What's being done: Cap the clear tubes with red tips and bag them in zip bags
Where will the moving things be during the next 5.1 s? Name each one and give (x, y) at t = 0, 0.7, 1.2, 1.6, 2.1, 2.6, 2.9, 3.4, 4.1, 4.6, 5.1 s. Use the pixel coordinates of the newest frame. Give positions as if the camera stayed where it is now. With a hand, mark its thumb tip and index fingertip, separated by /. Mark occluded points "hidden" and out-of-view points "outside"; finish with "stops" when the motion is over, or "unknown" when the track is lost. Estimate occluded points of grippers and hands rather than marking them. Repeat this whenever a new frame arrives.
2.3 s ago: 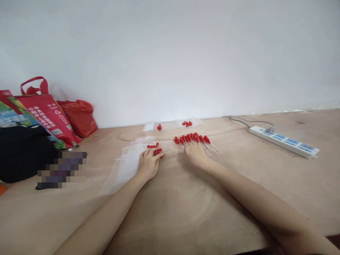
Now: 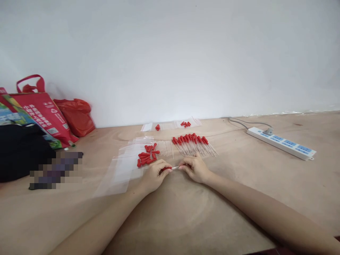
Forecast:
red rubber tip: (168, 169) (168, 173) (173, 154) (186, 138) hidden hidden hidden hidden hidden hidden hidden
clear tube: (176, 167) (176, 171) (182, 158) hidden hidden hidden hidden hidden hidden hidden hidden
red rubber tip: hidden hidden hidden hidden hidden (149, 158) (159, 158) (169, 168) (168, 164) (170, 171) (170, 173)
clear tube: hidden hidden hidden hidden hidden hidden (183, 152) (183, 160) (177, 165) (177, 169) (178, 172)
left hand: (170, 169)/(172, 171) (173, 173)/(175, 175) (166, 164)/(167, 156) (159, 162)/(158, 156) (158, 160)/(153, 155) (151, 156)/(150, 156) (155, 162)/(158, 161) (168, 169)/(171, 166) (169, 166)/(172, 165) (171, 170)/(174, 173) (173, 174)/(174, 177)
right hand: (180, 167)/(181, 170) (178, 169)/(180, 176) (185, 158)/(183, 160) (188, 142)/(189, 142) (172, 148)/(176, 150) (173, 147)/(175, 148) (184, 153)/(185, 154) (187, 162)/(186, 161) (183, 168)/(179, 167) (182, 170)/(177, 171) (181, 172)/(180, 176)

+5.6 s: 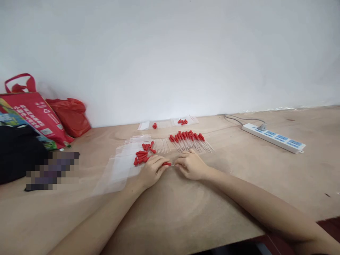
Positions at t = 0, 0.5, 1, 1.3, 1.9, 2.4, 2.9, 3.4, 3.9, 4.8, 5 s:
red rubber tip: (167, 164) (193, 136) hidden hidden hidden hidden hidden hidden hidden hidden hidden
red rubber tip: hidden hidden hidden hidden (155, 152) (166, 162) (164, 161) (169, 170) (168, 172) (189, 135) hidden
clear tube: hidden hidden hidden hidden (178, 147) (178, 159) (176, 161) (178, 168) (176, 169) hidden hidden
left hand: (167, 165)/(169, 161) (162, 165)/(162, 166) (152, 155)/(154, 153) (151, 155)/(155, 150) (156, 155)/(158, 149) (168, 166)/(163, 166) (168, 164)/(169, 162) (170, 171)/(173, 173) (171, 171)/(174, 173) (153, 158)/(149, 154) (151, 158)/(148, 158)
right hand: (178, 165)/(177, 167) (192, 138)/(191, 140) (172, 142)/(173, 144) (169, 146)/(169, 146) (182, 152)/(179, 152) (188, 161)/(181, 160) (183, 165)/(178, 165) (183, 168)/(180, 170) (180, 169)/(180, 173) (186, 137)/(187, 138) (165, 150)/(167, 152)

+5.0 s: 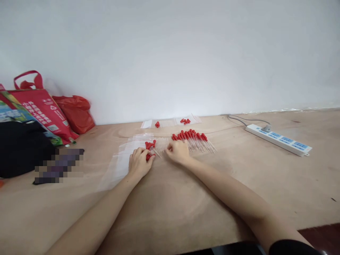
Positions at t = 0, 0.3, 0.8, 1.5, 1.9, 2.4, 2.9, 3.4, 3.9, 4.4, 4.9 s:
red rubber tip: hidden (148, 155) (158, 154) (167, 160) (169, 166) (168, 168) (169, 164) (180, 137) hidden hidden hidden
clear tube: (157, 153) (157, 153) (179, 164) (176, 161) (177, 166) (177, 167) (176, 165) hidden hidden hidden hidden
red rubber tip: hidden hidden hidden hidden hidden hidden hidden hidden (146, 154) (150, 154) (170, 165)
clear tube: hidden hidden hidden hidden hidden hidden hidden hidden hidden (167, 142) (183, 159)
left hand: (153, 156)/(151, 156) (151, 155)/(150, 155) (159, 155)/(158, 157) (167, 161)/(171, 162) (170, 167)/(173, 169) (172, 168)/(173, 171) (171, 165)/(173, 165) (150, 156)/(147, 152) (148, 155)/(147, 156) (152, 155)/(152, 156) (170, 166)/(173, 168)
right hand: (167, 148)/(170, 150) (160, 155)/(162, 157) (185, 166)/(188, 163) (181, 162)/(182, 164) (182, 166)/(182, 169) (181, 166)/(182, 173) (179, 167)/(179, 172) (181, 140)/(181, 142) (168, 143)/(171, 145) (170, 142)/(171, 143) (190, 163)/(183, 162)

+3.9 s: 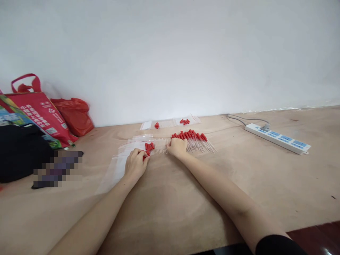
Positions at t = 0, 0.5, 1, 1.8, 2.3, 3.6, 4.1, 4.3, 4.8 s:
red rubber tip: (146, 156) (150, 156) (170, 167) (168, 165) (172, 173) (182, 133) hidden hidden hidden
clear tube: hidden (167, 143) (183, 160) (177, 165) (180, 170) hidden hidden hidden hidden
red rubber tip: hidden hidden hidden hidden hidden hidden hidden (141, 152) (155, 157)
left hand: (148, 157)/(147, 158) (152, 157)/(152, 158) (170, 167)/(173, 169) (170, 167)/(172, 167) (173, 173)/(175, 176) (152, 159)/(148, 153) (145, 155)/(148, 151) (146, 155)/(149, 153) (158, 159)/(160, 153)
right hand: (168, 144)/(171, 146) (169, 144)/(171, 144) (190, 164)/(183, 163) (185, 170)/(178, 167) (187, 170)/(181, 170) (183, 139)/(184, 139) (171, 142)/(174, 144) (168, 145)/(171, 146) (177, 147)/(175, 146)

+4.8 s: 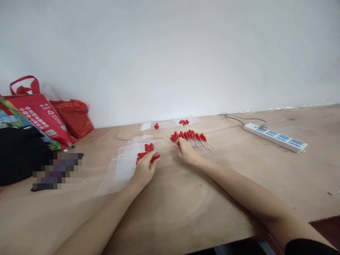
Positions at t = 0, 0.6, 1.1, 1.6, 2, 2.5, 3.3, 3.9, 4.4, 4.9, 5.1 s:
red rubber tip: (156, 157) (166, 163) (170, 170) (170, 173) (166, 167) (171, 138) stops
clear tube: (173, 144) (175, 162) (178, 169) (177, 171) (173, 170) hidden hidden hidden hidden hidden hidden
red rubber tip: hidden hidden hidden hidden hidden hidden (146, 155) (165, 168) (167, 165) (169, 172) (169, 173)
clear tube: hidden hidden hidden hidden hidden hidden hidden (185, 157) (176, 166) (179, 170) (178, 171)
left hand: (158, 159)/(160, 154) (167, 163)/(170, 162) (171, 171)/(174, 174) (173, 174)/(174, 176) (166, 168)/(168, 164) (146, 156)/(145, 154) (148, 155)/(151, 153) (164, 168)/(167, 168) (169, 167)/(171, 168) (173, 173)/(174, 176) (173, 174)/(174, 176)
right hand: (177, 147)/(175, 146) (183, 165)/(176, 164) (185, 168)/(181, 170) (181, 171)/(180, 176) (178, 170)/(177, 174) (173, 144)/(173, 142) (165, 145)/(166, 146) (189, 160)/(186, 159) (183, 170)/(179, 170) (185, 171)/(182, 173) (183, 172)/(182, 175)

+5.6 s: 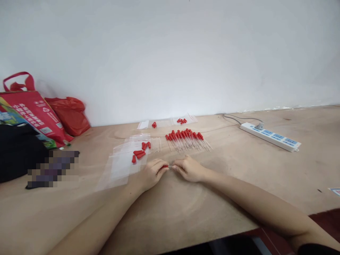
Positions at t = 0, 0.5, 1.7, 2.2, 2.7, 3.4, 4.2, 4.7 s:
red rubber tip: (166, 166) (201, 135) hidden hidden hidden hidden hidden hidden
red rubber tip: hidden hidden (137, 157) (144, 155) (151, 158) (162, 164) (164, 168) (166, 172)
clear tube: hidden hidden hidden hidden hidden (179, 161) (174, 167) (174, 170)
left hand: (167, 169)/(169, 168) (141, 157)/(139, 153) (141, 156)/(142, 153) (144, 155)/(145, 156) (150, 159)/(153, 158) (166, 166)/(166, 166) (168, 169)/(169, 171) (170, 172)/(171, 175)
right hand: (175, 169)/(174, 173) (198, 136)/(198, 137) (163, 144)/(164, 144) (164, 145)/(163, 144) (163, 143)/(164, 141) (184, 164)/(179, 162) (180, 168)/(175, 168) (178, 170)/(177, 173)

